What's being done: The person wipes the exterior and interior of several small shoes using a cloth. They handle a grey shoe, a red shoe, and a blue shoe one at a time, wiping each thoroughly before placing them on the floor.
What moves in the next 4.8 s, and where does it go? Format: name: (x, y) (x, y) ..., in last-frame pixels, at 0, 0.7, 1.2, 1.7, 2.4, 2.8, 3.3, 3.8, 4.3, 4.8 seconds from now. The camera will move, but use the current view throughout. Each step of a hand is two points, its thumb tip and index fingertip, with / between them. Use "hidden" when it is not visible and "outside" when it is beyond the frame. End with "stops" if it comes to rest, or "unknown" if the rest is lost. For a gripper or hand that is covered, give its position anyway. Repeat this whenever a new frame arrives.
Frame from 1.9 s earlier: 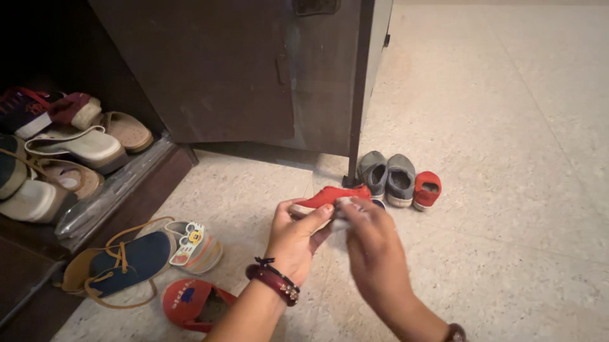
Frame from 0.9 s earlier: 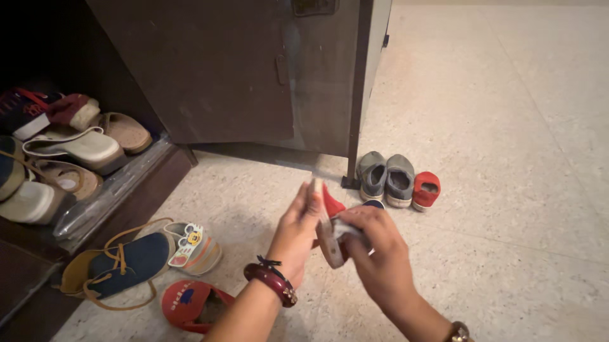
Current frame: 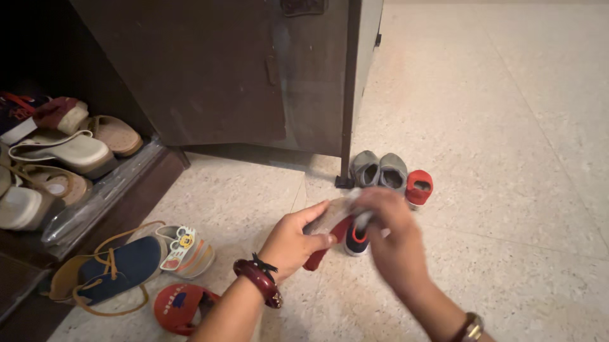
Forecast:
small red slip-on shoe: (328, 228) (327, 233) (290, 209) (321, 219) (324, 233) (332, 235) (323, 219) (328, 232) (331, 236) (319, 215)
crumpled grey cloth: (360, 211) (369, 210) (315, 239) (354, 206) (332, 221) (363, 201) (329, 236) (329, 238) (335, 261) (387, 220)
left hand: (335, 238)/(329, 201) (313, 218)/(335, 211) (273, 200)/(300, 196) (301, 199)/(323, 206) (311, 209)/(333, 211) (316, 212)/(337, 216) (303, 199)/(325, 200) (315, 210)/(337, 218) (322, 211)/(335, 207) (296, 195)/(319, 197)
right hand: (370, 223)/(359, 203) (373, 214)/(370, 196) (324, 257)/(313, 234) (361, 221)/(355, 198) (348, 239)/(336, 214) (370, 213)/(362, 196) (353, 251)/(326, 241) (338, 242)/(334, 227) (333, 261)/(325, 264) (389, 211)/(374, 203)

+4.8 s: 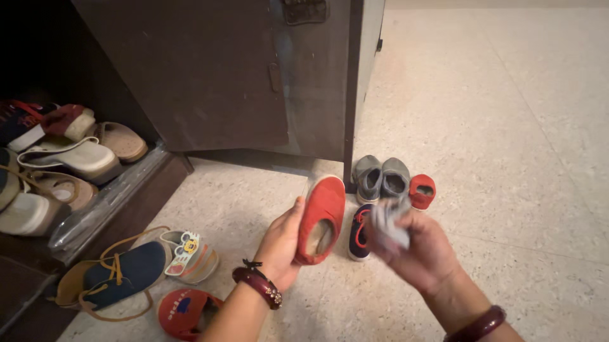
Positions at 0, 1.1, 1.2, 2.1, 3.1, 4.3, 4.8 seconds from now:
small red slip-on shoe: (321, 219) (300, 226) (308, 229) (303, 220) (325, 236) (336, 229) (331, 233)
crumpled grey cloth: (388, 224) (313, 253) (326, 237) (339, 242) (338, 229) (373, 215) (361, 218)
left hand: (298, 200)/(321, 203) (287, 217)/(306, 215) (295, 219)/(314, 217) (282, 198)/(270, 192) (343, 254)/(312, 198) (336, 252)/(308, 187) (338, 250)/(310, 198)
right hand: (390, 216)/(375, 208) (339, 273)/(319, 264) (352, 256)/(334, 249) (338, 248)/(335, 233) (354, 244)/(339, 224) (371, 222)/(368, 209) (372, 235)/(361, 216)

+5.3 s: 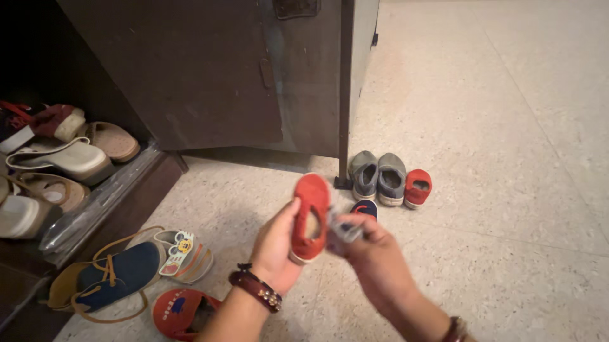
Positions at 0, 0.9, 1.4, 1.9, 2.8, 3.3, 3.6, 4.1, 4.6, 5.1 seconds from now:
small red slip-on shoe: (309, 218) (321, 229) (328, 238) (314, 240) (312, 226) (288, 215) (308, 226) (301, 219) (311, 227) (309, 232)
crumpled grey cloth: (343, 231) (355, 210) (360, 203) (330, 217) (358, 207) (295, 263) (342, 218) (313, 236) (338, 230) (352, 222)
left hand: (292, 203)/(313, 200) (303, 204)/(325, 207) (315, 212)/(336, 215) (304, 212)/(323, 215) (293, 202)/(318, 210) (271, 196)/(293, 203) (291, 199)/(323, 210) (275, 197)/(305, 203) (294, 200)/(318, 212) (300, 206)/(315, 215)
right hand: (340, 238)/(337, 223) (354, 224)/(347, 203) (374, 221)/(362, 197) (345, 237)/(329, 219) (369, 227)/(356, 210) (324, 286)/(301, 277) (362, 235)/(345, 227) (338, 260)/(319, 254) (344, 249)/(316, 235) (341, 261)/(322, 225)

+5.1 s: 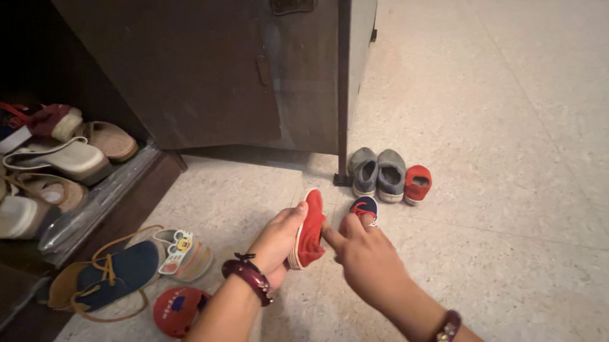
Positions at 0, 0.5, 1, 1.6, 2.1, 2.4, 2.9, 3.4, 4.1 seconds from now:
small red slip-on shoe: (307, 229) (298, 220) (264, 169) (250, 171) (270, 180) (264, 170) (257, 179) (265, 223) (325, 207)
crumpled grey cloth: (350, 218) (364, 209) (362, 204) (367, 209) (362, 211) (359, 214) (360, 217) (363, 215) hidden
left hand: (298, 203)/(313, 212) (298, 202)/(285, 199) (274, 184)/(242, 150) (255, 205)/(246, 175) (269, 217)/(266, 187) (266, 207)/(254, 178) (258, 210)/(252, 181) (262, 225)/(262, 199) (298, 204)/(317, 201)
right hand: (340, 257)/(320, 222) (374, 215)/(363, 191) (372, 218)/(362, 204) (372, 221)/(367, 206) (368, 226)/(363, 209) (369, 227)/(360, 209) (367, 230)/(359, 213) (369, 228)/(362, 213) (340, 247)/(334, 222)

